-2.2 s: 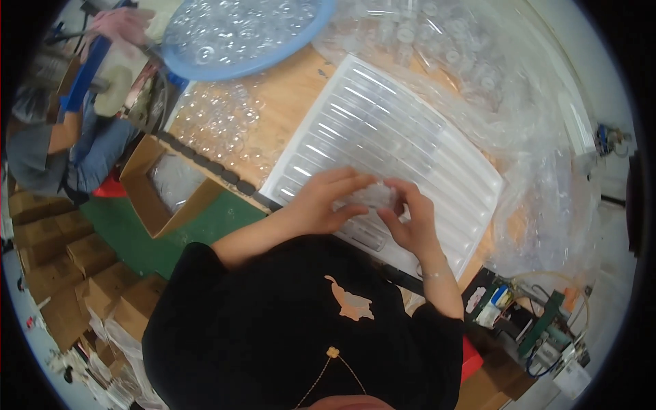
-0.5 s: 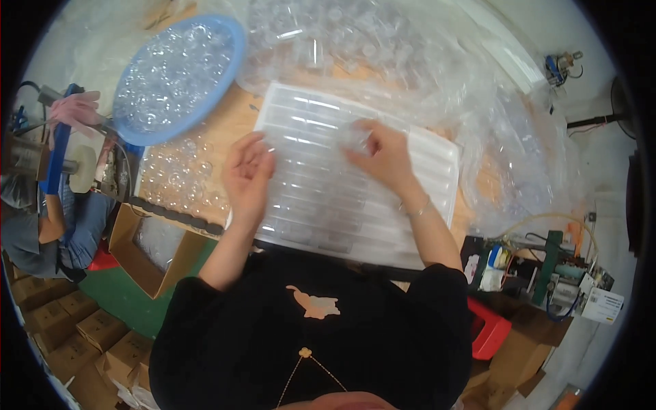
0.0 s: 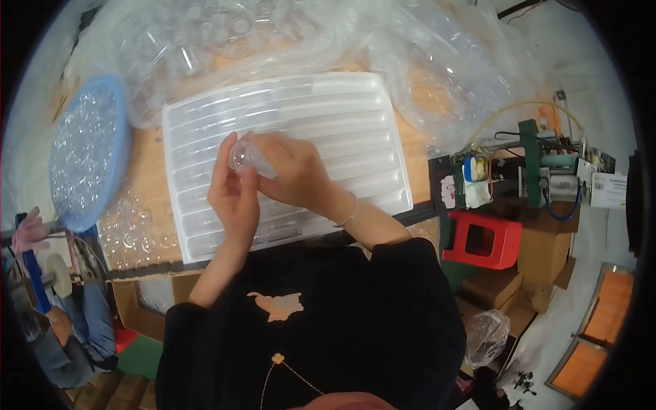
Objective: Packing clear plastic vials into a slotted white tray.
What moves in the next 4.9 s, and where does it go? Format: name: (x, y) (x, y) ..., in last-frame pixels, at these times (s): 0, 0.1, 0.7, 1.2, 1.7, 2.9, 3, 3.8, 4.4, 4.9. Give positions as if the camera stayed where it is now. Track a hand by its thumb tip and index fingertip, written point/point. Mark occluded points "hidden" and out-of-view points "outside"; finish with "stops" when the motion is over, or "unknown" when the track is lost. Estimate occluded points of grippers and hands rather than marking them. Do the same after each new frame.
clear plastic vial: (253, 161) (254, 165) (255, 204) (244, 192) (254, 191) hidden hidden hidden hidden hidden
clear plastic vial: hidden hidden hidden hidden hidden hidden (260, 35) (249, 163) (257, 168) (259, 175)
left hand: (253, 168)/(240, 141) (261, 171)/(242, 140) (270, 220)/(245, 177) (255, 200)/(254, 171) (273, 205)/(259, 173) (163, 217)/(158, 218) (160, 218)/(156, 220) (218, 176)/(220, 162) (257, 168)/(253, 148) (269, 182)/(249, 150)
right hand: (255, 172)/(257, 138) (268, 182)/(257, 150) (447, 112)/(456, 110) (286, 188)/(263, 163) (277, 191)/(267, 165) (265, 49)/(257, 43) (269, 50)/(264, 41) (260, 183)/(247, 149) (260, 170)/(245, 150) (263, 179)/(254, 154)

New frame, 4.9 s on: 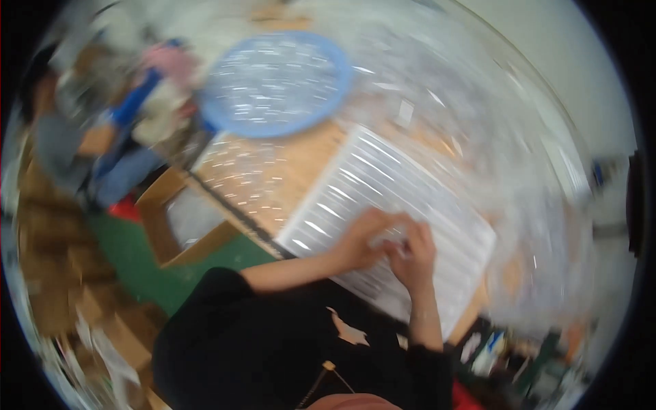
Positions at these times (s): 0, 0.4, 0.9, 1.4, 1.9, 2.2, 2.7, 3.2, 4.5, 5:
clear plastic vial: (394, 237) (346, 216) (369, 229) (363, 242) (366, 252) (375, 253) (452, 215) hidden hidden (441, 232)
clear plastic vial: hidden hidden hidden hidden hidden hidden hidden hidden (467, 191) (406, 240)
clear plastic cap: hidden hidden (526, 254) (381, 245) (381, 255) (392, 257) hidden hidden hidden hidden
left hand: (394, 247)/(408, 218) (339, 227)/(345, 198) (367, 243)/(372, 202) (367, 251)/(378, 247) (367, 262)/(374, 260) (375, 267)/(385, 243) (369, 245)/(385, 209) (346, 232)/(356, 204) (274, 189)/(277, 186) (395, 216)/(404, 210)
right hand: (390, 241)/(403, 221) (529, 249)/(527, 259) (520, 247)/(529, 254) (385, 260)/(384, 245) (382, 270)/(382, 246) (384, 269)/(391, 244) (464, 218)/(468, 221) (511, 199)/(524, 187) (455, 189)/(468, 176) (394, 250)/(414, 227)

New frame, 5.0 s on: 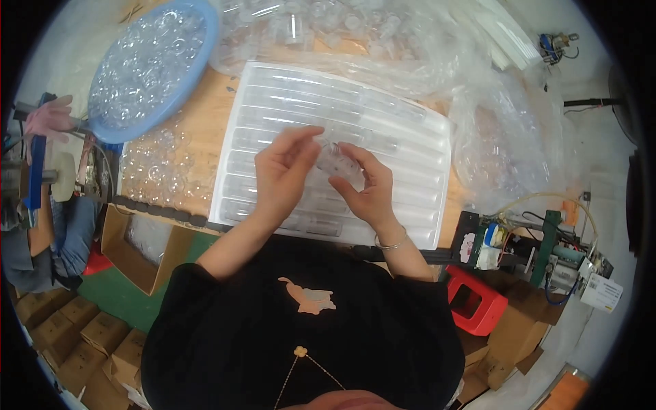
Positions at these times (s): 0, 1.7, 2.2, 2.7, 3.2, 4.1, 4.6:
clear plastic vial: (339, 164) (300, 188) (364, 147) (384, 121) stops
clear plastic vial: hidden hidden hidden hidden (380, 29) (326, 164) (316, 170)
small clear plastic insert: hidden hidden hidden hidden (184, 168) (322, 155) hidden
left hand: (313, 144)/(322, 133) (307, 203)/(315, 174) (269, 169)/(255, 137) (194, 170)/(191, 164) (185, 168)/(185, 159) (318, 175)/(328, 148) (317, 196)/(320, 156)
right hand: (331, 181)/(343, 146) (327, 197)/(316, 185) (369, 155)/(383, 142) (413, 110)/(418, 124) (374, 36)/(387, 34) (318, 177)/(335, 163) (486, 148)/(488, 152)

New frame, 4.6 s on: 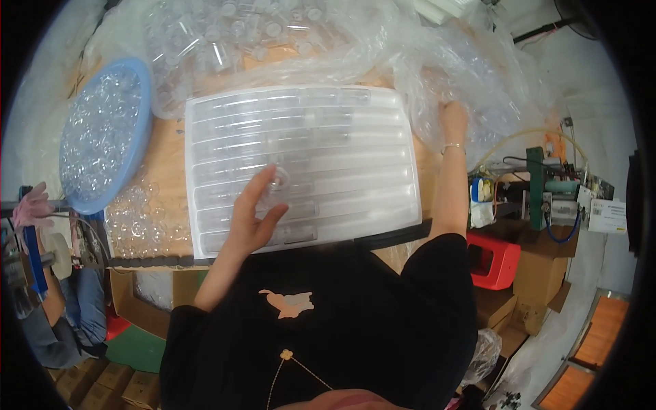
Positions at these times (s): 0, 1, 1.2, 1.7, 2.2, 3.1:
clear plastic vial: (275, 184) (277, 184) (275, 183) (271, 198) (272, 193) (339, 90)
clear plastic cap: hidden (329, 141) (297, 164) (287, 190) (287, 183) hidden
left hand: (285, 208)/(274, 171) (285, 200)/(275, 165) (283, 202)/(274, 165) (276, 205)/(282, 181) (278, 207)/(271, 175) (173, 201)/(171, 194)
right hand: (447, 106)/(450, 109) (345, 131)/(328, 130) (302, 159)/(291, 155) (302, 205)/(283, 185) (288, 196)/(278, 174) (352, 93)/(356, 80)

